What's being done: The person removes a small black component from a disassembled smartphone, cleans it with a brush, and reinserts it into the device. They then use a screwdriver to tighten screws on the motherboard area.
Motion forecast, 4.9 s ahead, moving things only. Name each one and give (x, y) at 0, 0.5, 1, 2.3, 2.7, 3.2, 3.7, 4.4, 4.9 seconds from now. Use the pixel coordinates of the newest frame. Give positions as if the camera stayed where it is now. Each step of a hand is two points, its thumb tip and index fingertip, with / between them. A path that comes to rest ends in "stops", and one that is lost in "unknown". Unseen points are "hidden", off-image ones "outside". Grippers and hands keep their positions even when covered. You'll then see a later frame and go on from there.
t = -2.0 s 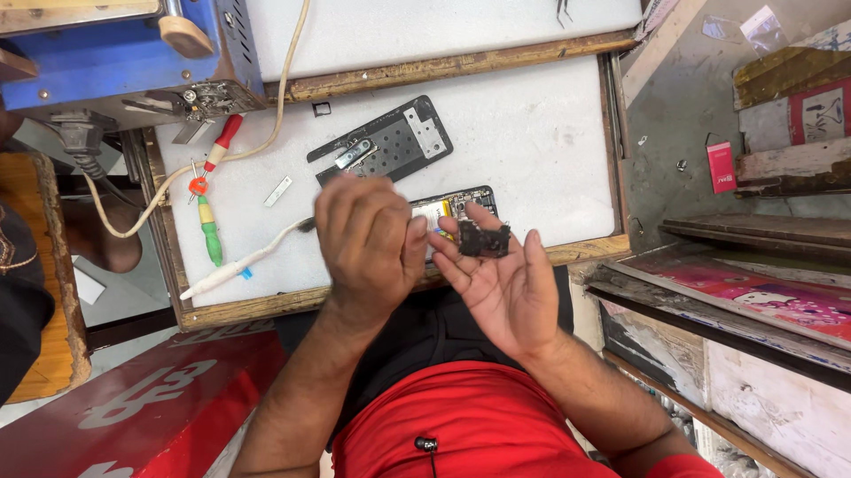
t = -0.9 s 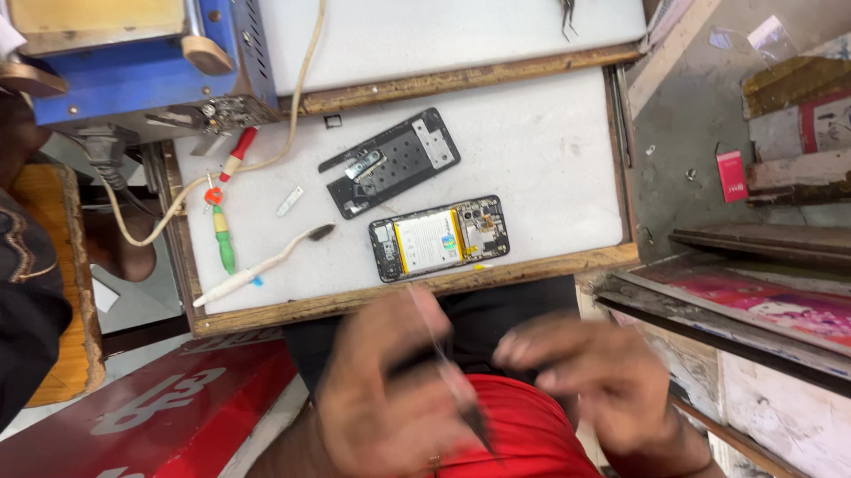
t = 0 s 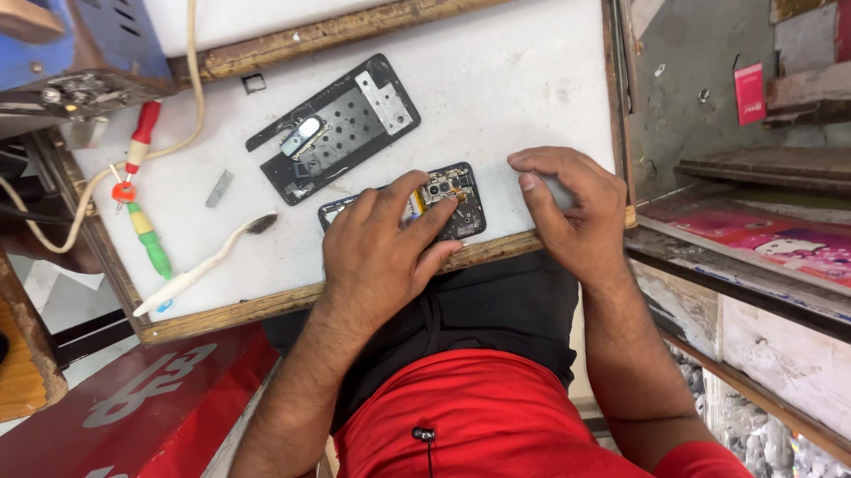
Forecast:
left hand: (458, 251)/(448, 199) (461, 257)/(445, 210) (464, 258)/(449, 210) (466, 255)/(449, 207) (462, 253)/(448, 207) (458, 242)/(446, 189) (456, 238)/(416, 183) stops
right hand: (526, 171)/(522, 160) (530, 173)/(524, 163) (530, 176)/(527, 168) (523, 186)/(517, 182) (511, 219)/(488, 217) (475, 235)/(478, 191) (481, 245)/(485, 214) (483, 233)/(479, 214) (483, 234)/(473, 218)

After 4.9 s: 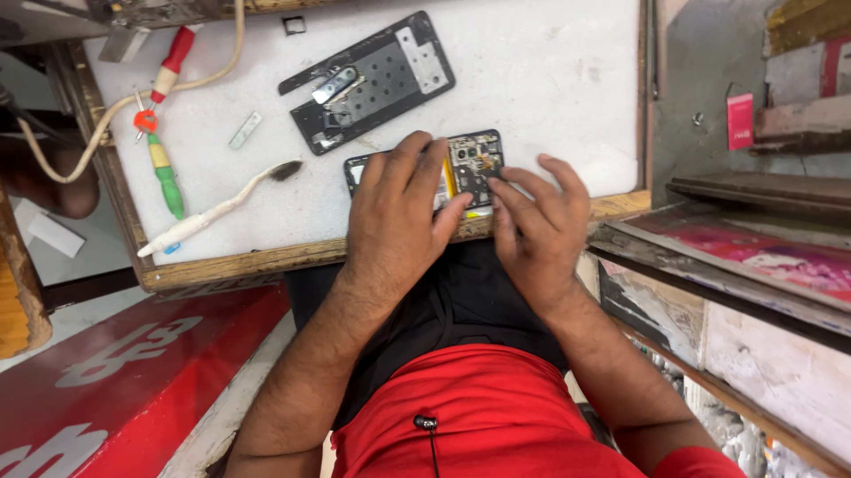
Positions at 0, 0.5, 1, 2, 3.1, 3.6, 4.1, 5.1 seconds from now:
left hand: (467, 202)/(440, 143) (462, 203)/(440, 144) (447, 202)/(441, 143) (477, 191)/(479, 131) (479, 202)/(465, 154) (478, 200)/(463, 152) (477, 201)/(461, 147) (481, 209)/(483, 167)
right hand: (499, 202)/(493, 182) (485, 230)/(483, 188) (465, 265)/(481, 192) (475, 257)/(479, 210) (470, 258)/(469, 232) (475, 257)/(474, 228) (474, 256)/(473, 239) (484, 246)/(485, 223)

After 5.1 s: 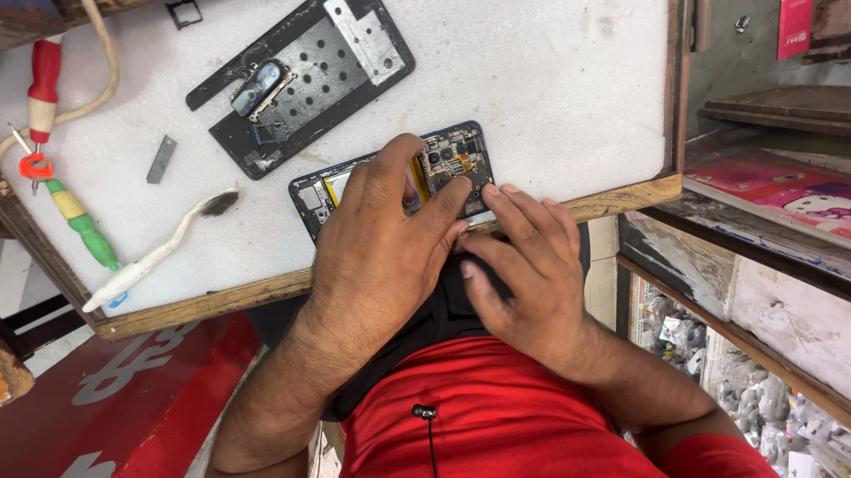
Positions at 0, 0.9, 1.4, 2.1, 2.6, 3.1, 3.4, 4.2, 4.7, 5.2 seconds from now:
opened smartphone with exposed battery: (392, 189) (392, 189) (392, 189) (392, 189) (394, 185) (385, 156) (391, 159) (395, 156) (393, 159) (396, 166)
left hand: (464, 231)/(461, 180) (451, 231)/(445, 180) (411, 234)/(429, 191) (434, 232)/(436, 195) (410, 226)/(420, 193) (405, 203)/(416, 171) (422, 206)/(423, 166) (407, 177)/(412, 132) (417, 245)/(422, 221) (440, 233)/(426, 232)
right hand: (473, 262)/(471, 238) (478, 205)/(488, 178) (479, 202)/(488, 181) (468, 206)/(478, 189) (470, 224)/(469, 183) (476, 226)/(458, 182) (452, 222)/(446, 167) (457, 219)/(443, 165) (477, 204)/(443, 165) (484, 203)/(440, 166)

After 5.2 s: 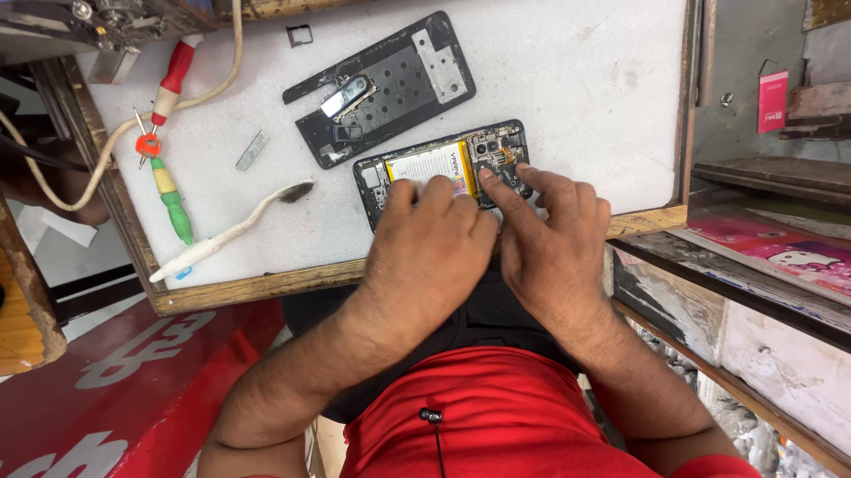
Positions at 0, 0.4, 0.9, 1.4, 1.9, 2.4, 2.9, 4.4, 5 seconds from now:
opened smartphone with exposed battery: (443, 175) (445, 174) (446, 173) (445, 165) (442, 175) (438, 186) (426, 189) (435, 190) (435, 190)
white toothbrush: (233, 232) (233, 232) (233, 232) (233, 232) (233, 232) (233, 232) (233, 232) (242, 219) (216, 174)
green and yellow screwdriver: (166, 186) (166, 186) (166, 186) (166, 186) (166, 186) (166, 186) (166, 186) (166, 186) (150, 165)
left hand: (480, 231)/(469, 228) (380, 120)/(386, 91) (472, 183)/(473, 139) (476, 190)/(473, 140) (470, 219)/(469, 154) (460, 234)/(463, 168) (447, 214)/(452, 164) (266, 211)/(251, 190) (170, 171)/(137, 167)
right hand: (517, 212)/(488, 173) (504, 217)/(487, 169) (494, 223)/(490, 175) (488, 226)/(488, 172) (505, 219)/(497, 182) (483, 233)/(481, 190) (465, 239)/(468, 178) (456, 229)/(464, 169) (457, 230)/(469, 169)

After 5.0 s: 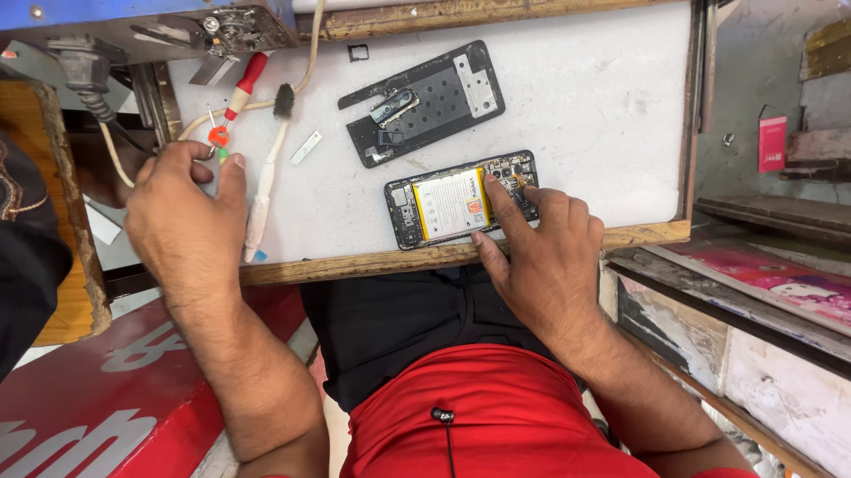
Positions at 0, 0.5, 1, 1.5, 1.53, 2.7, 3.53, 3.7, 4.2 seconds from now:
red and cream screwdriver: (241, 96) (241, 96) (259, 90) (254, 101) (253, 102) (380, 109) (298, 133) (313, 137) (325, 140)
green and yellow screwdriver: (222, 157) (216, 152) (243, 166) stops
camera lens cover bracket: (394, 106) (394, 106) (394, 106) (394, 106) (394, 106) (398, 111) (357, 139) (355, 140) hidden
left hand: (231, 166)/(204, 161) (220, 159)/(202, 145) (246, 130)/(230, 118) (247, 139)/(232, 122) (247, 140)/(233, 123) (390, 125)/(371, 98) (333, 131)/(318, 132) (334, 129)/(320, 114) (325, 141)/(320, 114)

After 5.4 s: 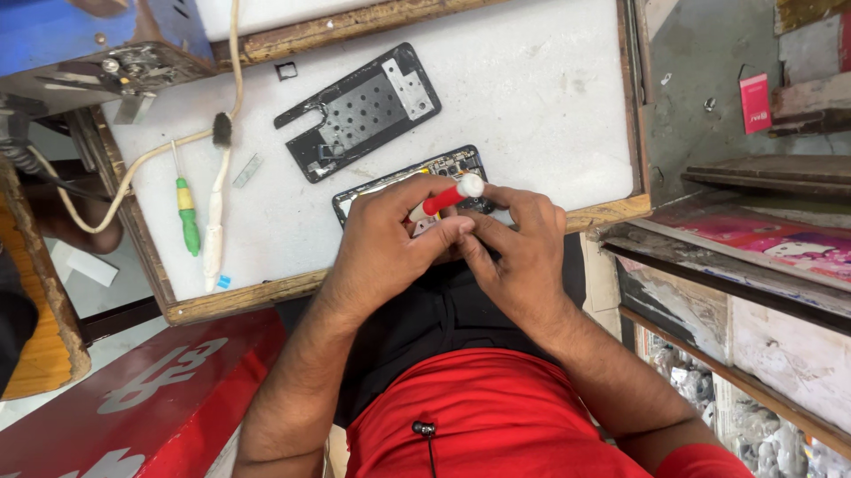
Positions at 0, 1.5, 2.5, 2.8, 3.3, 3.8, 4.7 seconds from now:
red and cream screwdriver: (429, 207) (451, 179) (443, 184) (451, 186) (462, 175) (382, 163) (406, 240)
camera lens cover bracket: (476, 203) (463, 161) (464, 162) (465, 162) (458, 165) stops
left hand: (469, 223)/(460, 189) (453, 192)/(447, 157) (435, 194)/(446, 162) (448, 190)/(452, 164) (457, 185)/(453, 163) (382, 175)/(397, 160) (433, 228)/(419, 204)
right hand: (458, 234)/(460, 210) (469, 230)/(468, 196) (472, 233)/(470, 201) (471, 234)/(471, 202) (469, 218)/(476, 176) (460, 219)/(467, 172) (460, 218)/(456, 173)

